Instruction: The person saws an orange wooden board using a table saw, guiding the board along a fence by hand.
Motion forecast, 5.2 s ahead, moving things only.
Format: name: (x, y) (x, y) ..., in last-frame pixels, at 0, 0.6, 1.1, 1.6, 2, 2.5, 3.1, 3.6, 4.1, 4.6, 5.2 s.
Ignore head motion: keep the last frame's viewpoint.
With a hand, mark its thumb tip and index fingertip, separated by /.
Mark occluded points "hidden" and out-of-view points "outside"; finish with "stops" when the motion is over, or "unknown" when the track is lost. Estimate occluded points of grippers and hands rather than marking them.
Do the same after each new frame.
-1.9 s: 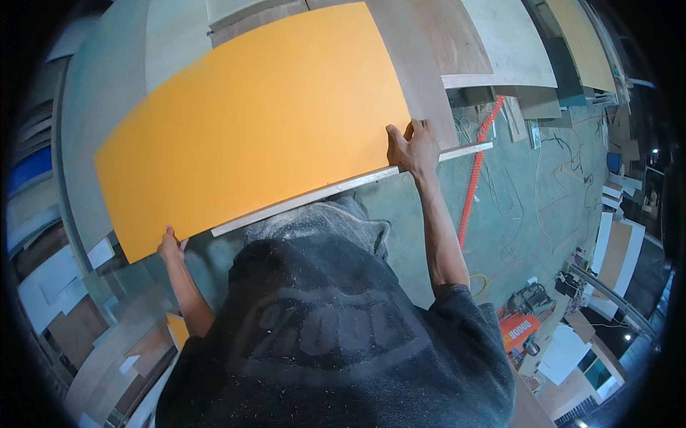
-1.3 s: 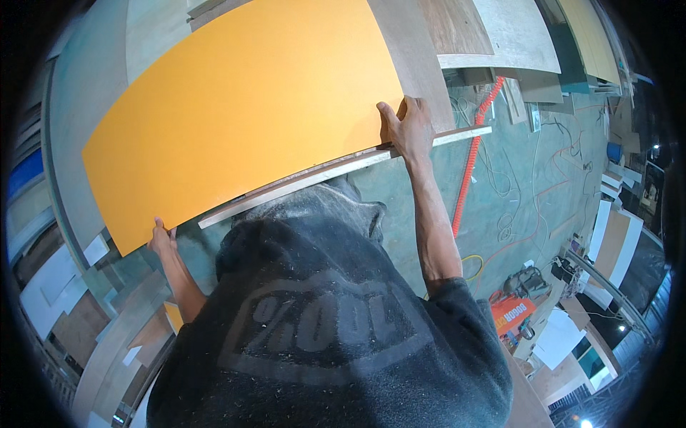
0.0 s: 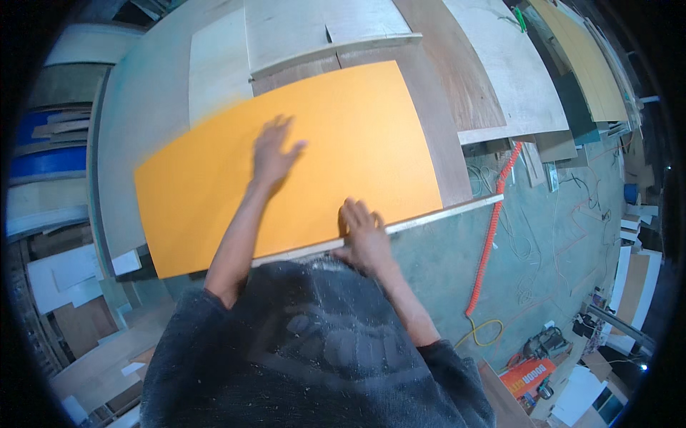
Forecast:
orange wooden board: (289, 171) (293, 143) (276, 87) (271, 59) (272, 42) (267, 22) (267, 63) (282, 159) (291, 169) (302, 169) (304, 168)
plywood saw sled with wooden fence rails: (437, 126) (431, 101) (408, 44) (390, 13) (382, 1) outside (382, 3) (432, 105) (439, 126) stops
left hand: (305, 145)/(290, 117) (335, 117)/(321, 87) (318, 61)/(308, 40) (310, 34)/(300, 16) unknown
right hand: (337, 253)/(347, 206) (334, 209)/(332, 187) (306, 162)/(312, 119) (293, 117)/(300, 78) (292, 97)/(300, 59) (286, 59)/(293, 28) (308, 123)/(308, 86) (345, 236)/(340, 201) (416, 183)/(439, 179) (413, 176)/(438, 170) (420, 179)/(445, 175)

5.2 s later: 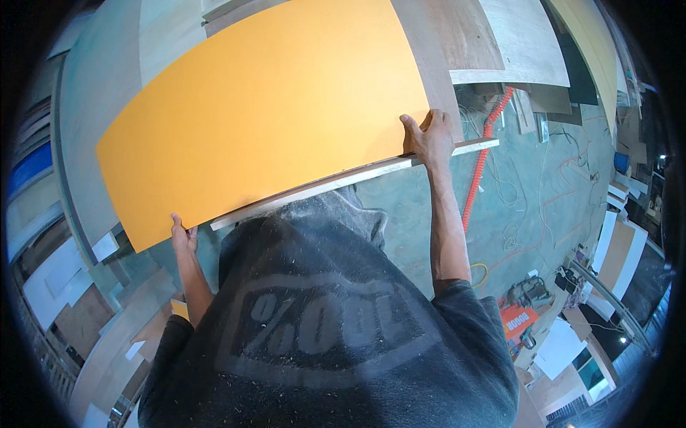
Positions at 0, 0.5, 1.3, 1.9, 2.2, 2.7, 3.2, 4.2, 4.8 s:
orange wooden board: (268, 112) (267, 114) (257, 109) (242, 50) (237, 22) outside outside outside (243, 103)
plywood saw sled with wooden fence rails: (432, 62) (432, 62) (436, 43) outside outside outside outside outside (423, 37)
left hand: (172, 213)/(181, 210) (175, 214)/(185, 209) (303, 72)/(284, 38) (284, 17)/outside outside outside outside outside (303, 61)/(284, 31)
right hand: (403, 117)/(431, 113) (405, 121)/(433, 120) (309, 177)/(307, 149) (285, 129)/(282, 87) (271, 97)/(270, 51) (251, 51)/(256, 9) outside (258, 12)/outside (314, 184)/(310, 153)

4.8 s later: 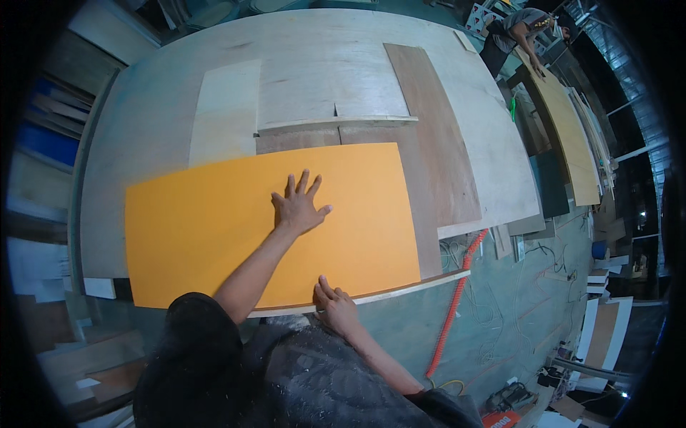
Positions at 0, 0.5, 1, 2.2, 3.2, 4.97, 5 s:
orange wooden board: (273, 230) (286, 244) (291, 245) (292, 243) (288, 230) (282, 85) (281, 81)
plywood saw sled with wooden fence rails: (422, 203) (426, 214) (426, 214) (426, 214) (425, 203) (391, 65) (388, 61)
left hand: (328, 208)/(318, 175) (201, 248)/(180, 247) (173, 289)/(180, 292) (181, 294)/(187, 298) unknown
right hand: (318, 310)/(320, 285) (396, 274)/(419, 269) (399, 271)/(420, 266) (404, 272)/(426, 269) (312, 301)/(311, 284) (278, 138)/(294, 105) (278, 134)/(293, 103)

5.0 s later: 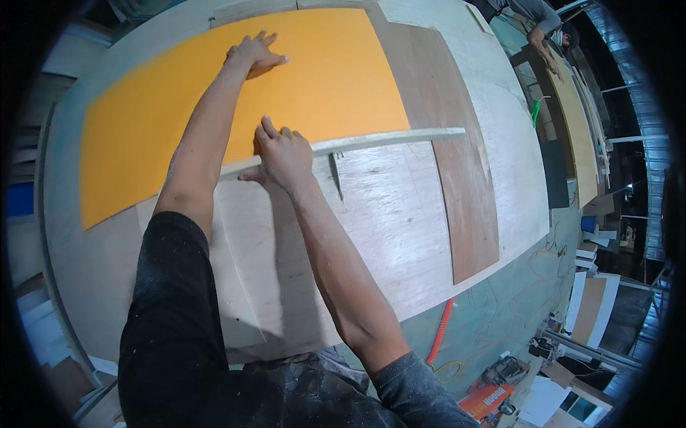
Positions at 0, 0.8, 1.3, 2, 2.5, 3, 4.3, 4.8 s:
orange wooden board: (242, 94) (241, 152) (274, 305) (295, 321) (299, 313) (300, 312) (299, 319) (277, 260)
plywood saw sled with wooden fence rails: (411, 64) (434, 118) (457, 298) (457, 314) (457, 314) (457, 314) (466, 307) (459, 240)
left hand: (286, 61)/(275, 32) (296, 113)/(279, 78) (335, 275)/(316, 236) (184, 369)/(177, 370) (190, 360)/(194, 354) (198, 365)/(201, 357) (333, 307)/(315, 267) (314, 243)/(298, 194)
right hand: (249, 185)/(264, 131) (270, 245)/(279, 198) (323, 365)/(323, 342) (418, 328)/(443, 318) (417, 324)/(438, 312) (422, 320)/(443, 311) (332, 374)/(331, 362) (306, 346)/(311, 315)

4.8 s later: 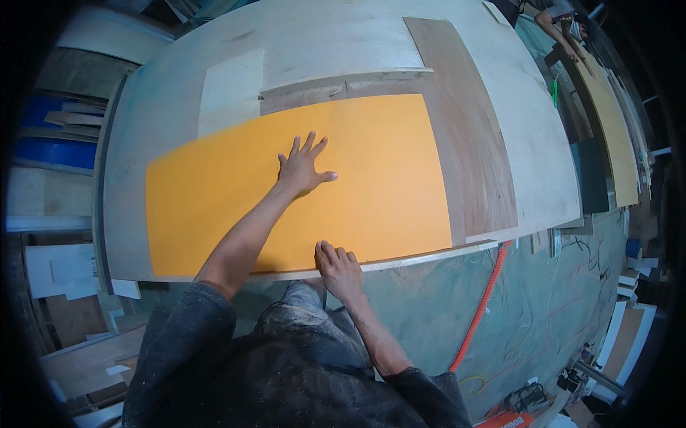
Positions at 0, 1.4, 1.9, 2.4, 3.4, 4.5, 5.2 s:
orange wooden board: (300, 187) (289, 123) (292, 90) (287, 64) (288, 196) (305, 247) (314, 244)
plywood saw sled with wooden fence rails: (447, 160) (425, 85) (417, 59) (401, 33) (445, 162) (463, 213) (463, 213)
left hand: (333, 179)/(324, 140) (328, 108)/(320, 78) (323, 74)/(315, 49) (321, 49)/(313, 28) (340, 181)/(327, 143) (201, 267)/(184, 272) (191, 287)/(200, 283)
right hand: (312, 280)/(321, 244) (299, 200)/(313, 170) (293, 152)/(308, 127) (288, 117)/(305, 93) (326, 283)/(328, 255) (436, 279)/(460, 276) (438, 272)/(460, 271)

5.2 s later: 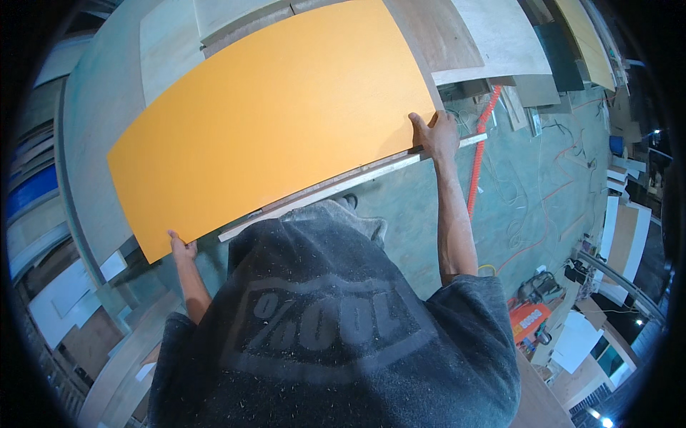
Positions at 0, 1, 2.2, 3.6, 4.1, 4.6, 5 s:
orange wooden board: (273, 123) (275, 123) (275, 101) (253, 116) (252, 118) (249, 124) (252, 144)
plywood saw sled with wooden fence rails: (420, 59) (420, 59) (425, 51) (426, 38) (426, 39) (428, 43) (430, 45)
left hand: (168, 230)/(177, 223) (172, 231)/(179, 225) (288, 104)/(262, 69) unknown
right hand: (411, 115)/(436, 116) (419, 122)/(445, 122) (283, 182)/(293, 178) (293, 167)/(302, 166) (295, 167)/(303, 167) (294, 167)/(302, 163) (294, 166)/(301, 159)

